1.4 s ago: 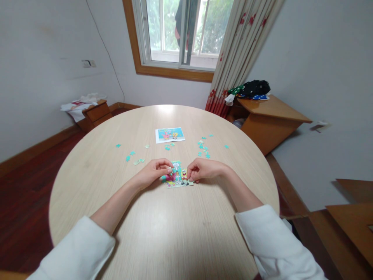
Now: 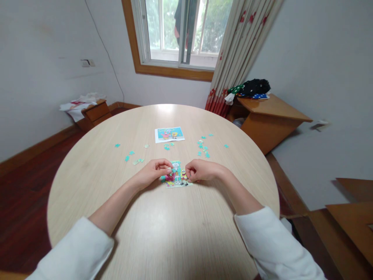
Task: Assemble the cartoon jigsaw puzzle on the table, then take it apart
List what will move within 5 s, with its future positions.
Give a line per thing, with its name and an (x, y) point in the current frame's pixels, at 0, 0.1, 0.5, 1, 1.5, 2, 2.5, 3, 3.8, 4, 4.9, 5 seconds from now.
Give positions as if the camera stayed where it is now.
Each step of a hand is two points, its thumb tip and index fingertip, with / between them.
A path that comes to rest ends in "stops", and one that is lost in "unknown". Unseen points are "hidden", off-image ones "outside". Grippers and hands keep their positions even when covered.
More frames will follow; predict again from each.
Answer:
left hand: (174, 172)/(171, 170) (174, 172)/(171, 170) (173, 170)/(168, 170) (172, 170)/(170, 167) (172, 170)/(168, 166) (169, 165)/(167, 164) (170, 167)/(168, 162) (171, 168)/(169, 166) (171, 170)/(172, 166) (171, 171)/(172, 167) (172, 170)/(169, 168) (171, 171)/(169, 168)
right hand: (192, 182)/(191, 181) (192, 182)/(192, 181) (192, 182)/(192, 181) (192, 182)/(192, 181) (191, 182)/(191, 181) (192, 182)/(192, 181) (185, 173)/(189, 173) stops

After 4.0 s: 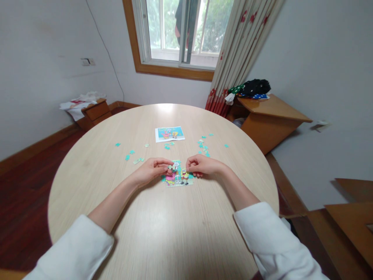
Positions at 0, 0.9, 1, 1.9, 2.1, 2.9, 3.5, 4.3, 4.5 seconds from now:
green and white puzzle piece: (170, 166) (170, 168) (171, 169) (173, 172) (174, 172) (175, 171) (192, 177) (194, 179) (194, 180)
right hand: (186, 173)/(190, 172) (186, 173)/(189, 172) (185, 173)/(189, 172) (173, 176)/(171, 173) (173, 176)/(171, 174) (176, 176)/(169, 171) (196, 183)/(190, 178) (198, 188)/(195, 179) (197, 189)/(194, 180)

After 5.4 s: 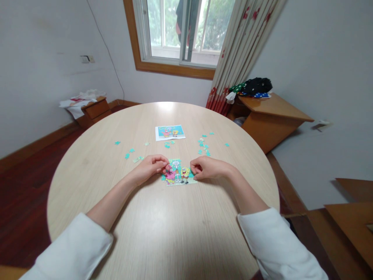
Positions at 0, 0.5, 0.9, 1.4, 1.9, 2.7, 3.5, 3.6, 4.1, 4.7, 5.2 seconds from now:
left hand: (169, 165)/(168, 165) (164, 161)/(164, 160) (145, 149)/(147, 149) (134, 148)/(138, 147) (130, 148)/(133, 148) (117, 148)/(122, 146) (133, 150)/(133, 151) (135, 152)/(135, 154) (138, 161)/(135, 160) (138, 160)/(133, 160) (140, 155)/(132, 156)
right hand: (199, 177)/(199, 175) (194, 162)/(198, 162) (203, 150)/(200, 147) (204, 152)/(200, 150) (199, 151)/(195, 149) (198, 151)/(194, 150) stops

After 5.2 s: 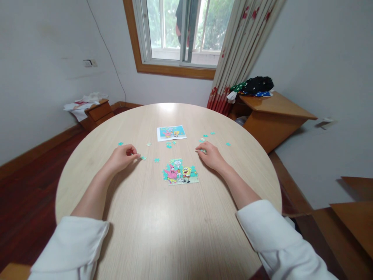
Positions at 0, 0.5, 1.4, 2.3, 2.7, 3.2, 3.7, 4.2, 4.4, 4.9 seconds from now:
pale green puzzle piece: (139, 155) (169, 162) (199, 175) (200, 178) stops
left hand: (143, 155)/(135, 156) (174, 162)/(167, 162) (173, 166)/(168, 165) (174, 167)/(172, 168) (173, 167)/(172, 168) (168, 164)/(165, 163) (153, 151)/(151, 150) (144, 148)/(142, 145) (143, 146)/(142, 145) (145, 146)/(144, 150)
right hand: (199, 151)/(195, 151) (179, 160)/(175, 160) (199, 175)/(199, 173) (203, 179)/(203, 178) (203, 178)/(203, 177) (195, 161)/(201, 162) (199, 150)/(202, 153) (199, 151)/(202, 153) (198, 152)/(202, 154) (197, 154)/(200, 156)

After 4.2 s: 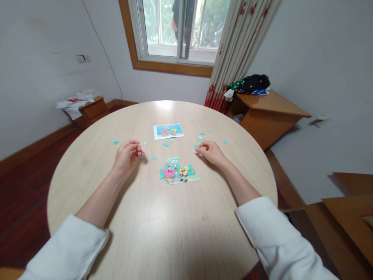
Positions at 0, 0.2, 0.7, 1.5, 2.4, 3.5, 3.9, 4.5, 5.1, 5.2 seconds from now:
turquoise and cream puzzle piece: (142, 156) (142, 156) (142, 156) (142, 156) (141, 158) (148, 154) (147, 151) (161, 157) (165, 159) (165, 159)
left hand: (139, 147)/(137, 144) (139, 145)/(137, 143) (141, 145)/(140, 149) (140, 152)/(138, 153) (144, 160)/(143, 160) (150, 155)/(149, 153) (151, 153)/(148, 149) (163, 156)/(162, 156) (166, 159)/(166, 159) (166, 159)/(166, 160)
right hand: (196, 150)/(199, 152) (195, 150)/(199, 152) (194, 152)/(197, 154) (195, 148)/(198, 150) (203, 140)/(202, 143) (199, 144)/(197, 148) (198, 145)/(197, 149) (192, 148)/(191, 152) stops

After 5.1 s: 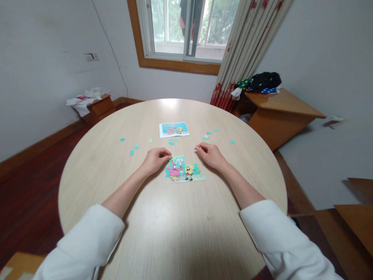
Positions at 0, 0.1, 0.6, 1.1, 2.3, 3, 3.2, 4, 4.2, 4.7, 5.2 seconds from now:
turquoise and cream puzzle piece: (171, 156) (171, 157) (170, 152) (177, 159) (186, 156) stops
left hand: (171, 157)/(171, 157) (171, 157)/(171, 158) (170, 154)/(169, 150) (182, 161)/(174, 158) (171, 166)/(178, 165) (171, 166)/(178, 165) (171, 166)/(178, 165) (171, 166)/(178, 165) (171, 166)/(178, 165) (171, 165)/(178, 165) (155, 148)/(157, 140)
right hand: (197, 149)/(196, 153) (197, 148)/(196, 153) (197, 148)/(196, 151) (178, 161)/(174, 162) (186, 156)/(185, 157) (187, 156)/(185, 157) (186, 154)/(185, 156) (190, 159)/(186, 158) (188, 157)/(185, 155) stops

